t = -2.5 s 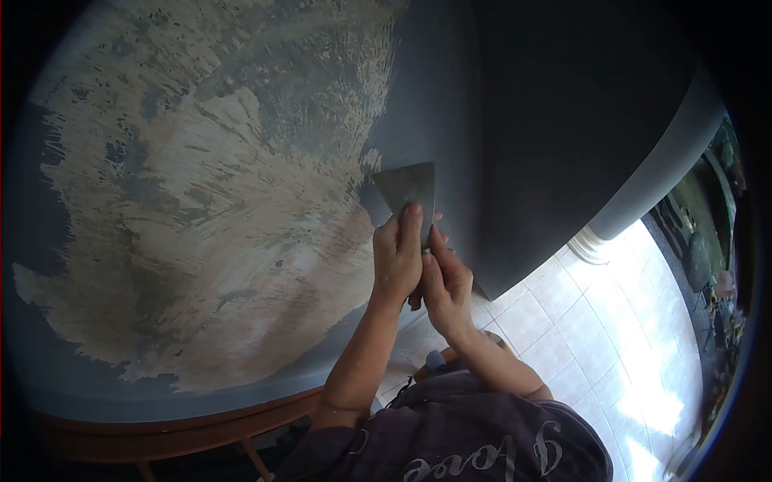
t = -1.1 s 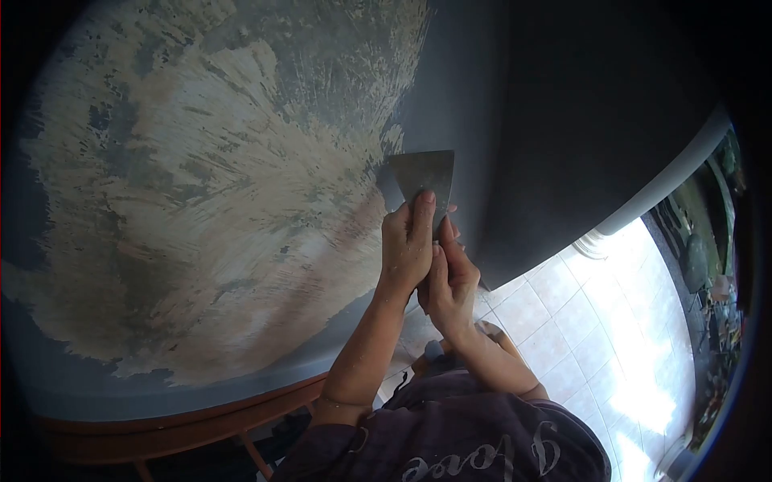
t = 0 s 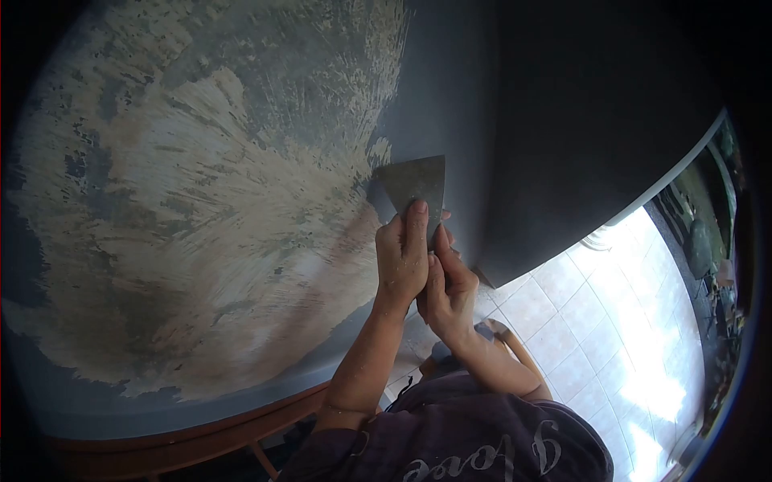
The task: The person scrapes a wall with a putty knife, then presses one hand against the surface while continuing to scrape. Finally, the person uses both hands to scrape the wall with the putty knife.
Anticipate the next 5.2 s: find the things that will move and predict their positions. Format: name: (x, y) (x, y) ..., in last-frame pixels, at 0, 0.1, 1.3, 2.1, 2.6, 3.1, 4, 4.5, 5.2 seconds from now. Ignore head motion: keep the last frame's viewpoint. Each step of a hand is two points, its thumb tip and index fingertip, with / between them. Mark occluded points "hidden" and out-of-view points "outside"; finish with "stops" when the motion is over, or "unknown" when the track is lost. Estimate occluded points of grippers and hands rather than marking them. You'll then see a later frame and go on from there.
metal putty knife: (416, 188) (416, 187) (415, 182) (416, 178) (413, 185) (419, 165) (415, 178) (414, 180) (416, 173)
left hand: (418, 200)/(443, 216) (419, 198)/(442, 216) (418, 195)/(442, 214) (420, 192)/(443, 218) (418, 197)/(440, 222) (424, 182)/(445, 211) (421, 193)/(443, 216) (420, 192)/(444, 215) (419, 184)/(441, 208)

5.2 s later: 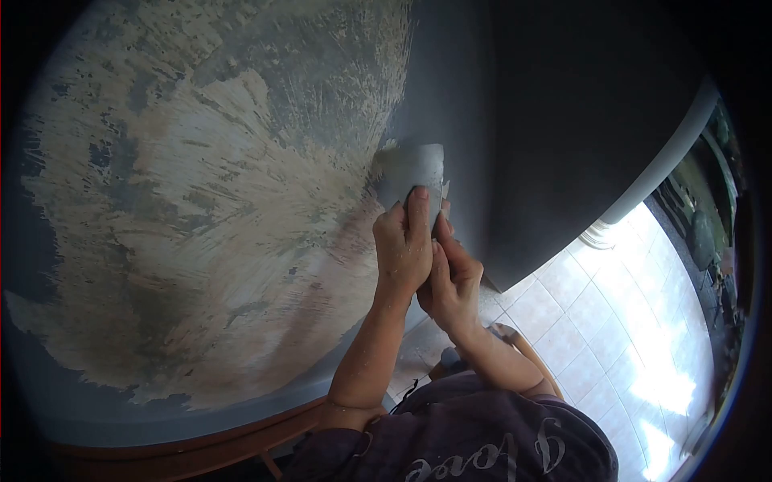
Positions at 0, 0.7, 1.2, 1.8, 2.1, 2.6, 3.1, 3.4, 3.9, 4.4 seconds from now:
metal putty knife: (417, 176) (419, 173) (424, 165) (418, 186) (424, 199) (422, 199) (420, 199) (422, 195) (416, 195) (417, 202)
left hand: (420, 185)/(443, 208) (424, 183)/(446, 206) (430, 176)/(449, 203) (424, 197)/(444, 219) (428, 208)/(439, 227) (423, 209)/(447, 221) (421, 209)/(438, 222) (423, 205)/(442, 220) (422, 207)/(442, 226) (422, 212)/(440, 231)
right hand: (429, 249)/(431, 219) (430, 245)/(434, 217) (435, 242)/(439, 210) (429, 260)/(433, 227) (443, 264)/(452, 220) (438, 263)/(434, 219) (434, 257)/(430, 217) (440, 254)/(437, 210) (435, 254)/(432, 212) (435, 261)/(434, 220)

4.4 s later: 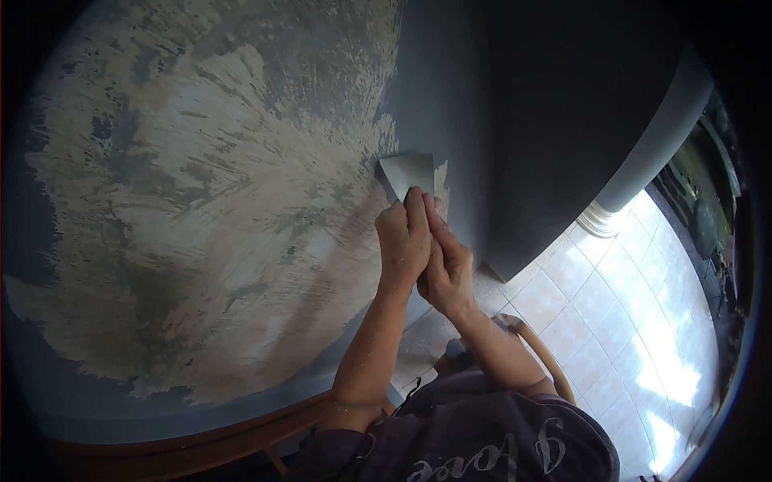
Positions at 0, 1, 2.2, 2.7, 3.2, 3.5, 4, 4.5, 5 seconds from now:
metal putty knife: (411, 178) (416, 146) (407, 151) (415, 142) (418, 132) stops
left hand: (417, 188)/(436, 207) (422, 154)/(439, 175) (291, 134)/(255, 76) (320, 134)/(300, 68) (322, 131)/(311, 61) (324, 139)/(306, 65) unknown
right hand: (432, 237)/(429, 195) (435, 215)/(429, 171) (433, 214)/(404, 157) (430, 207)/(406, 142) (435, 197)/(412, 127) (431, 193)/(409, 121) (422, 200)/(404, 130) (432, 198)/(415, 129) (428, 200)/(406, 130)

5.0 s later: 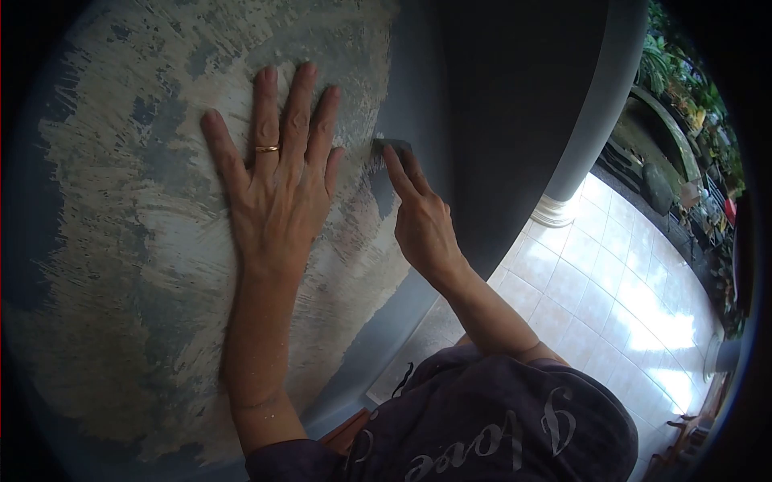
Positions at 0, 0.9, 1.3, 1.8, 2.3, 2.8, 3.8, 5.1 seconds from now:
metal putty knife: (397, 151) (408, 123) (361, 185) (368, 165) (366, 168) (372, 155) (365, 152) (376, 196)
right hand: (413, 205)/(391, 149) (417, 170)/(403, 118) (398, 221)/(379, 169) (402, 205)/(386, 150) (402, 208)/(384, 154) (407, 195)/(393, 141) (406, 189)/(385, 136) (387, 225)/(384, 179)

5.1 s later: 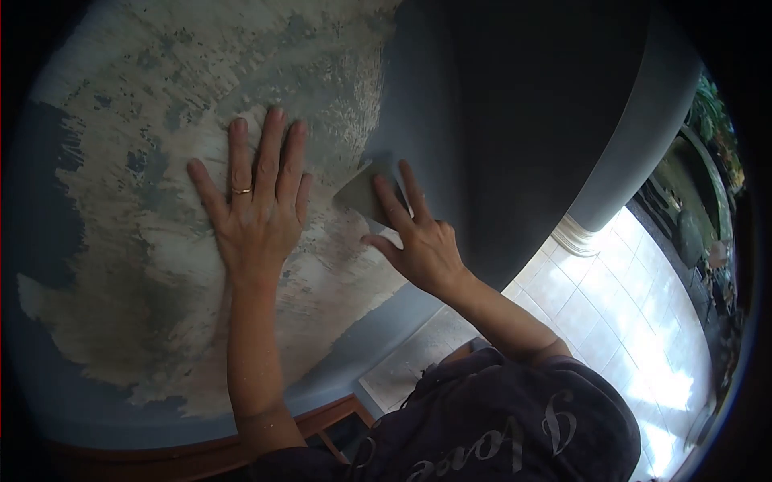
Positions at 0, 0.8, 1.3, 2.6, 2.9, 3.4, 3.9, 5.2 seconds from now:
metal putty knife: (372, 196) (385, 166) (372, 144) (371, 157) (360, 150) (357, 149) (346, 181) (359, 173)
right hand: (380, 227)/(382, 180) (394, 200)/(373, 167) (405, 178)/(362, 149) (404, 177)/(362, 160) (392, 175)/(350, 155) (389, 171)/(345, 153) (391, 195)/(344, 174) (386, 196)/(348, 164)

